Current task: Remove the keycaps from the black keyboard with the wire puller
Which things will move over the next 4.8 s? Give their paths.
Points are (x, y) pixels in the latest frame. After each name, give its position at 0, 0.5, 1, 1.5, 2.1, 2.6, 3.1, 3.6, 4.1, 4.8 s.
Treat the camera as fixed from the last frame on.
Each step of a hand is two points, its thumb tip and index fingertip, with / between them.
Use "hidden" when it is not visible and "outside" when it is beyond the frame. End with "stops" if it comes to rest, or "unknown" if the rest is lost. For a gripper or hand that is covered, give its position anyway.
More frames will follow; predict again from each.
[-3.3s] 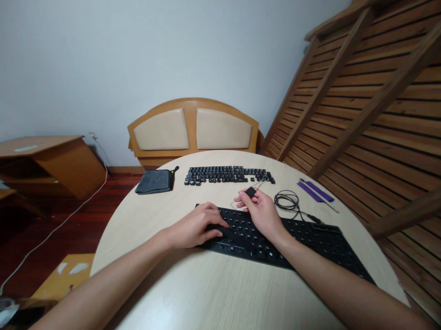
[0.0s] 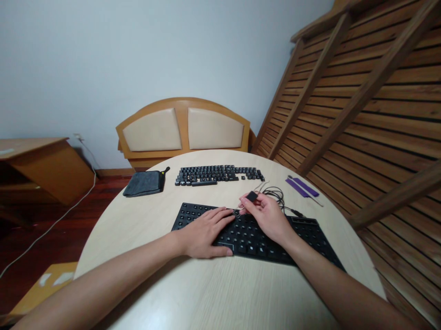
black keyboard: (249, 235) (237, 235) stops
wire keycap puller with black handle: (252, 196) (236, 218) (232, 225) (230, 223) (231, 223) (234, 225) (234, 225) (237, 219) (241, 214) (252, 207)
small black keycap: hidden hidden hidden hidden hidden hidden hidden (227, 237) (230, 237) (226, 214)
left hand: (232, 257)/(238, 218) (226, 266)/(230, 219) (230, 263)/(232, 223) (231, 261)/(230, 237) (232, 259)/(237, 233) (232, 260)/(230, 245) (232, 260)/(228, 248) (233, 252)/(226, 242) (232, 243)/(231, 229) (227, 217)/(230, 212)
right hand: (240, 199)/(240, 201) (227, 225)/(225, 220) (224, 234)/(220, 230) (222, 231)/(223, 237) (221, 231)/(222, 238) (225, 233)/(224, 241) (225, 234)/(223, 241) (228, 225)/(224, 232) (229, 219)/(232, 221) (238, 207)/(242, 212)

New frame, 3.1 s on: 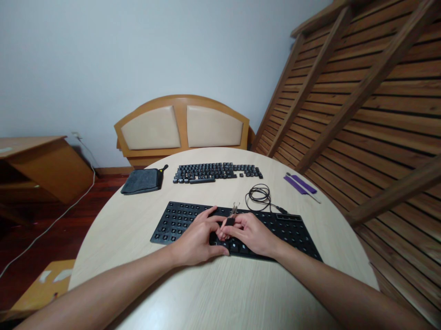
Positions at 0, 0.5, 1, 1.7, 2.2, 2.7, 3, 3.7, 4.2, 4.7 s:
wire keycap puller with black handle: (231, 222) (234, 215) (238, 210) (249, 204) (250, 206) (248, 206) (248, 206) (248, 207) (249, 206) (238, 218)
small black keycap: hidden (223, 234) (226, 233) (224, 210) (222, 181) (218, 180) stops
left hand: (229, 256)/(225, 244) (229, 248)/(223, 238) (228, 240)/(228, 226) (224, 214)/(227, 209) (221, 183)/(223, 182) (218, 181)/(220, 180) (217, 181)/(220, 178) (211, 181)/(216, 178) (221, 193)/(226, 188) (238, 226)/(243, 219)
right hand: (221, 231)/(220, 238) (224, 222)/(221, 228) (226, 216)/(229, 218) (235, 204)/(239, 209) (237, 207)/(241, 213) (236, 207)/(241, 214) (236, 207)/(241, 214) (236, 207)/(242, 214) (237, 208)/(242, 213) (230, 224)/(237, 234)

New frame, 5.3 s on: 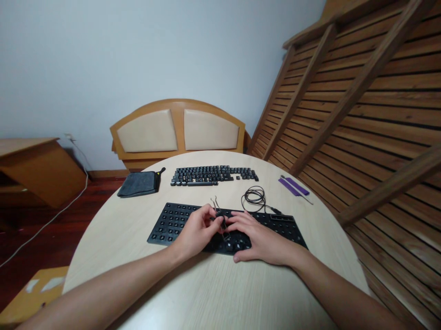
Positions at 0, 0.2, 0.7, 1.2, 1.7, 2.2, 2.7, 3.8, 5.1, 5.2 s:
wire keycap puller with black handle: (221, 221) (219, 223) (213, 223) (212, 223) (211, 225) (211, 225) (208, 221) (214, 220) (216, 224) (218, 226)
small black keycap: hidden hidden hidden hidden hidden (222, 243) (224, 239) (221, 182) stops
left hand: (224, 217)/(218, 220) (222, 224)/(217, 226) (216, 223)/(213, 229) (217, 224)/(213, 229) (216, 227)/(216, 235) (219, 224)/(216, 235) (218, 216)/(212, 224) (221, 220)/(213, 220) (221, 225)/(216, 227) (222, 228)/(215, 231)
right hand: (235, 265)/(226, 234) (228, 261)/(224, 238) (226, 254)/(226, 244) (226, 254)/(227, 244) (226, 252)/(226, 244) (224, 251)/(226, 244) (227, 242)/(227, 238) (225, 183)/(224, 181) (243, 262)/(229, 218) (241, 263)/(228, 222)

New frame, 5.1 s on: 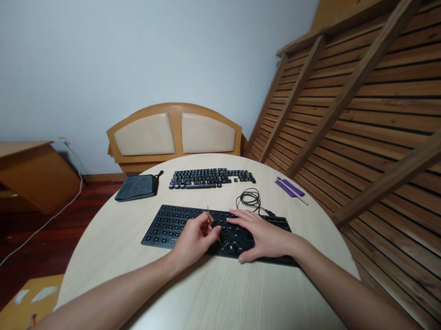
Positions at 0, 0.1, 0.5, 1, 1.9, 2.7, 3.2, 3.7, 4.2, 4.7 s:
wire keycap puller with black handle: (215, 226) (217, 229) (220, 234) (214, 229) (212, 218) (214, 219) (213, 219) (216, 222) (217, 229) (218, 231)
small black keycap: hidden hidden hidden (226, 249) (233, 197) (225, 184) stops
left hand: (220, 227)/(215, 229) (221, 230)/(214, 233) (222, 238)/(224, 232) (222, 229)/(220, 230) (219, 219)/(220, 222) (220, 221)/(219, 228) (220, 220)/(219, 227) (222, 224)/(222, 227) (223, 232)/(222, 229) (223, 235)/(222, 230)
right hand: (242, 264)/(227, 221) (240, 265)/(226, 224) (230, 260)/(228, 248) (227, 256)/(228, 252) (234, 200)/(234, 198) (228, 186)/(227, 184) (227, 186)/(225, 182) (232, 217)/(234, 216) (242, 268)/(240, 249) (233, 267)/(234, 252)

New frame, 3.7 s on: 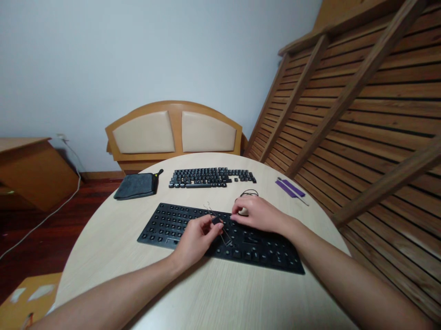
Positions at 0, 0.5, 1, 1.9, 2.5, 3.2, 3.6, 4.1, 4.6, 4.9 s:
black keyboard: (218, 235) (219, 235) (216, 235) (216, 235) (215, 234) (215, 234) (215, 234) (215, 234) (215, 235) (208, 235)
wire keycap puller with black handle: (216, 222) (218, 229) (219, 231) (218, 232) (212, 221) (215, 224) (216, 224) (216, 224) (217, 227) (214, 228)
small black keycap: hidden hidden hidden (231, 252) (239, 217) (231, 184) stops
left hand: (222, 225)/(223, 227) (224, 232)/(222, 229) (223, 235)/(223, 231) (226, 235)/(227, 236) (221, 220)/(222, 223) (223, 224)/(226, 227) (223, 224)/(226, 227) (224, 224)/(227, 226) (226, 225)/(228, 227) (222, 228)/(224, 231)
right hand: (232, 217)/(234, 216) (243, 269)/(240, 249) (234, 267)/(235, 252) (232, 260)/(234, 253) (237, 220)/(239, 216) (234, 185)/(233, 183) (233, 185)/(230, 183) (234, 186)/(232, 184) (255, 274)/(237, 224) (246, 277)/(228, 226)

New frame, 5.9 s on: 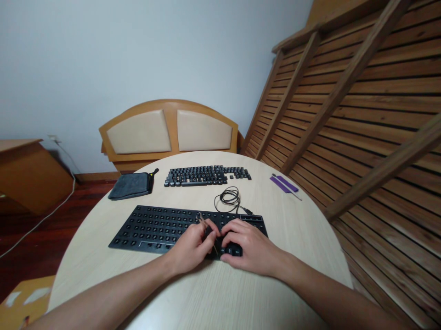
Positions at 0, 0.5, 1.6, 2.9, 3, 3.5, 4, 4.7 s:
wire keycap puller with black handle: (208, 231) (207, 228) (207, 221) (208, 224) (208, 225) (209, 232) (209, 231) (210, 235)
small black keycap: (220, 251) (222, 250) (235, 178) (230, 181) stops
left hand: (216, 233)/(219, 238) (216, 227)/(217, 234) (216, 220)/(220, 223) (217, 223)/(221, 224) (216, 225)/(219, 227) (217, 239)/(220, 237) (217, 238)/(219, 234) (218, 238)/(220, 239)
right hand: (223, 259)/(224, 250) (224, 257)/(224, 251) (237, 181)/(237, 178) (239, 196)/(239, 199) (236, 218)/(237, 218) (233, 261)/(232, 248) stops

